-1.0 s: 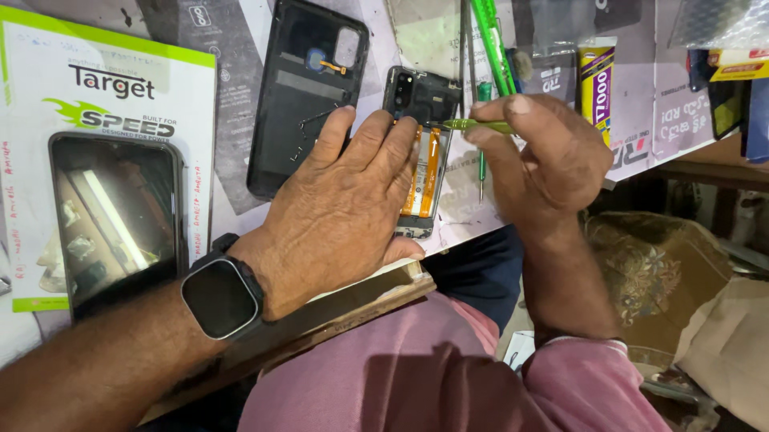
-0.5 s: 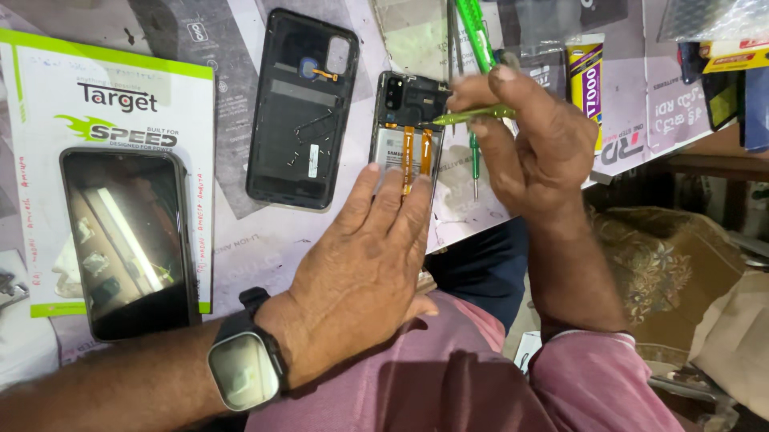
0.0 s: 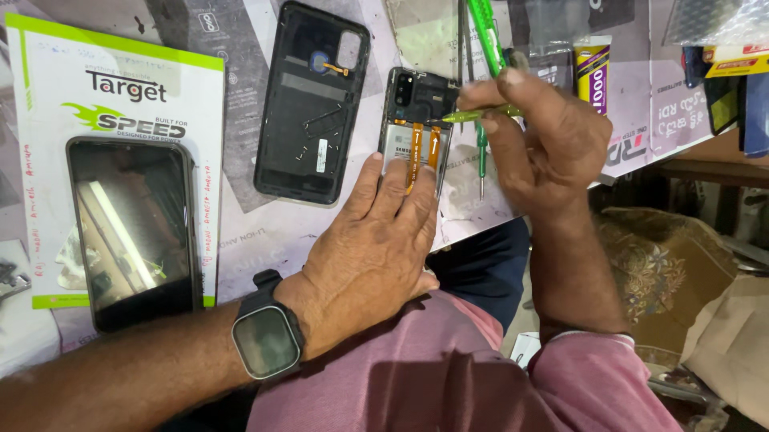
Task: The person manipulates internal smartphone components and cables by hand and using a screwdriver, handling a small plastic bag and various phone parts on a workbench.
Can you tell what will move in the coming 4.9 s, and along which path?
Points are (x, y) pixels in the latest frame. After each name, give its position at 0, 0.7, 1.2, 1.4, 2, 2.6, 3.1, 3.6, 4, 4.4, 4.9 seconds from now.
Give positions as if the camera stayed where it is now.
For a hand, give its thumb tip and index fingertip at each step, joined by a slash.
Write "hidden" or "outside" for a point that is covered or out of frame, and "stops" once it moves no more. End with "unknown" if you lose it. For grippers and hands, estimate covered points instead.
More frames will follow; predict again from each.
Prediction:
yellow-green precision screwdriver: (490, 113) (490, 107) (485, 109) (485, 107) (487, 104) (481, 99) (485, 89) (344, 88) (333, 83) (362, 81) (520, 62)
left hand: (435, 284)/(427, 191) (416, 246)/(427, 193) (418, 245)/(429, 190) (416, 245)/(428, 190) (413, 241)/(427, 187) (414, 240)/(423, 188) (424, 230)/(429, 180) (428, 233)/(430, 178) (429, 235)/(432, 182) (431, 233)/(438, 180) (391, 158)/(397, 157)
right hand: (481, 102)/(505, 73) (480, 101)/(502, 64) (477, 94)/(494, 60) (477, 98)/(494, 61) (473, 96)/(498, 57) (487, 86)/(504, 46) (480, 73)/(502, 45) (343, 77)/(332, 33) (323, 81)/(308, 24) (348, 79)/(354, 21) (523, 47)/outside

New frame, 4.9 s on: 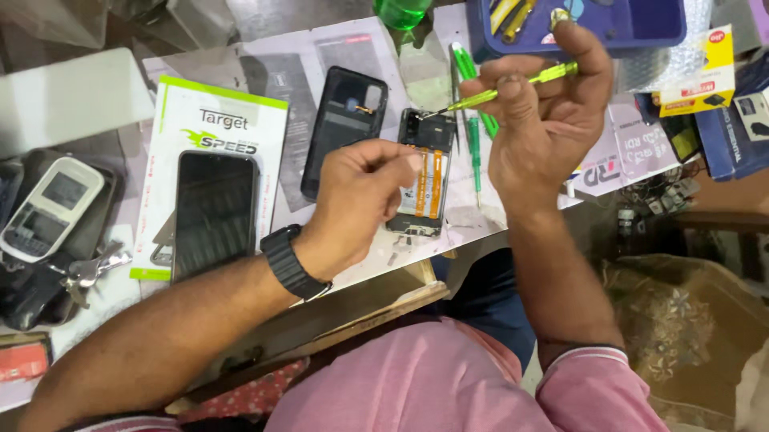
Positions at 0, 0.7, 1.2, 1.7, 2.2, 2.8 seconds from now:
yellow-green precision screwdriver: (511, 89) (502, 115) (534, 109) (487, 188) (478, 188) (510, 167)
left hand: (419, 160)/(423, 162) (408, 130)/(417, 138) (398, 122)/(407, 127) (364, 91)/(375, 124) (368, 92)/(376, 119) (409, 165)/(417, 157)
right hand: (510, 77)/(560, 33) (500, 114)/(552, 77) (538, 106)/(597, 66) (483, 184)/(514, 159) (472, 187)/(503, 160) (509, 161)/(558, 126)

